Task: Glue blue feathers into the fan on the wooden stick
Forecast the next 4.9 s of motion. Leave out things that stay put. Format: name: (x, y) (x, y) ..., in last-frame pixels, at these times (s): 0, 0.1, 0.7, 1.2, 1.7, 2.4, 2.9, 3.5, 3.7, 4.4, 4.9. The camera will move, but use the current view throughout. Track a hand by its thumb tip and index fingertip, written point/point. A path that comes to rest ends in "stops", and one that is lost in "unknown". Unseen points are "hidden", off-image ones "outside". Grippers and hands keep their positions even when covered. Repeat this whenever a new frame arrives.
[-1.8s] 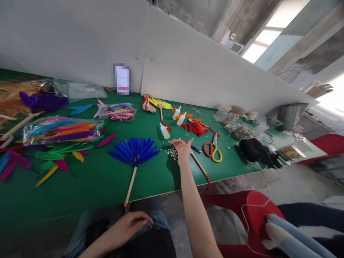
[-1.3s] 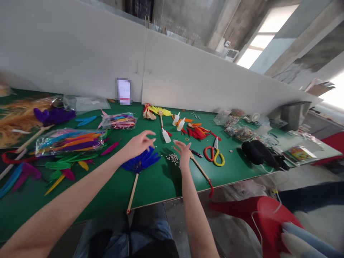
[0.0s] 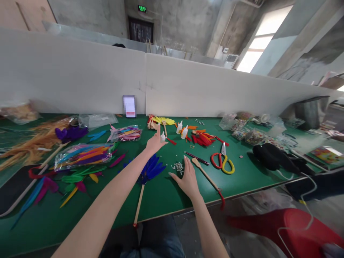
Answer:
pile of small white beads: (178, 168) (178, 167) hidden hidden hidden (177, 161) stops
left hand: (166, 142)/(159, 125) (164, 140)/(157, 125) (162, 196)/(171, 184) (155, 208)/(164, 198) (155, 207)/(164, 199) (155, 207)/(163, 200) (155, 207)/(164, 199) (156, 206)/(164, 198) (156, 206)/(164, 198) (150, 200)/(156, 189) (136, 194)/(136, 177)
right hand: (172, 173)/(184, 157) (170, 174)/(184, 157) (162, 162)/(174, 147) (160, 151)/(168, 148) (174, 152)/(172, 151) (186, 143)/(179, 141) (186, 144)/(181, 146) (171, 162)/(176, 150) (171, 158)/(172, 150) (191, 147)/(182, 146) (171, 157)/(174, 148)

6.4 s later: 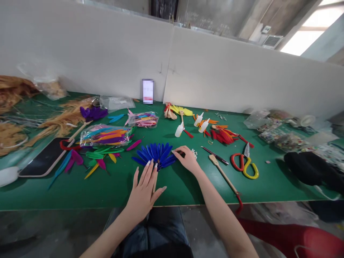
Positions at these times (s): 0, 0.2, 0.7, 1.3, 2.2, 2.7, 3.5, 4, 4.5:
left hand: (163, 188)/(159, 167) (163, 187)/(159, 167) (163, 187)/(159, 168) (162, 185)/(160, 166) (159, 182)/(160, 166) (158, 182)/(160, 166) unknown

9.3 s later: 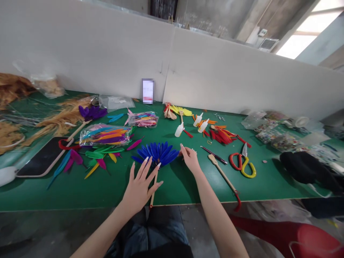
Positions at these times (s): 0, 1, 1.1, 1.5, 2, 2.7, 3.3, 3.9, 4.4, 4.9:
right hand: (181, 145)/(180, 155) (175, 151)/(178, 160) (175, 151)/(178, 160) (176, 153)/(178, 162) (175, 153)/(179, 162) (175, 153)/(179, 162) (176, 154)/(180, 162) (175, 154)/(180, 163) (176, 152)/(179, 162) (178, 143)/(176, 152)

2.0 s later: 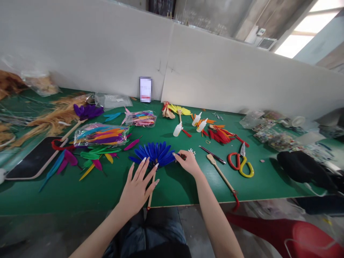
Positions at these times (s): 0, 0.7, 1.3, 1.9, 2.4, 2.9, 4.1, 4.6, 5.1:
right hand: (173, 154)/(177, 163) (173, 154)/(177, 162) (173, 154)/(178, 162) (173, 154)/(178, 163) (174, 152)/(177, 163) (176, 143)/(174, 152) (168, 147)/(172, 156) (167, 147)/(172, 155) (167, 156)/(174, 163)

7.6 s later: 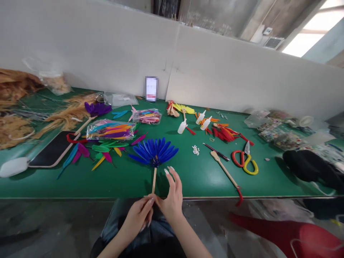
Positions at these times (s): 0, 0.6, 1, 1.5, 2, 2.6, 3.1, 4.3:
blue feather fan on wooden stick: (155, 157) (159, 146) (166, 146) (167, 150) (166, 151) (169, 149) (170, 141) (175, 137)
left hand: (156, 196)/(154, 212) (158, 198)/(157, 209) (158, 189)/(157, 201) (145, 151)/(146, 164) (145, 150)/(145, 162) (151, 163)/(153, 174) (173, 192)/(171, 201) (173, 195)/(163, 205)
right hand: (153, 191)/(166, 172) (157, 178)/(160, 161) (161, 163)/(162, 162) (163, 165)/(161, 163) (165, 163)/(159, 167) (169, 161)/(163, 165) (171, 153)/(163, 159) (165, 161)/(157, 154)

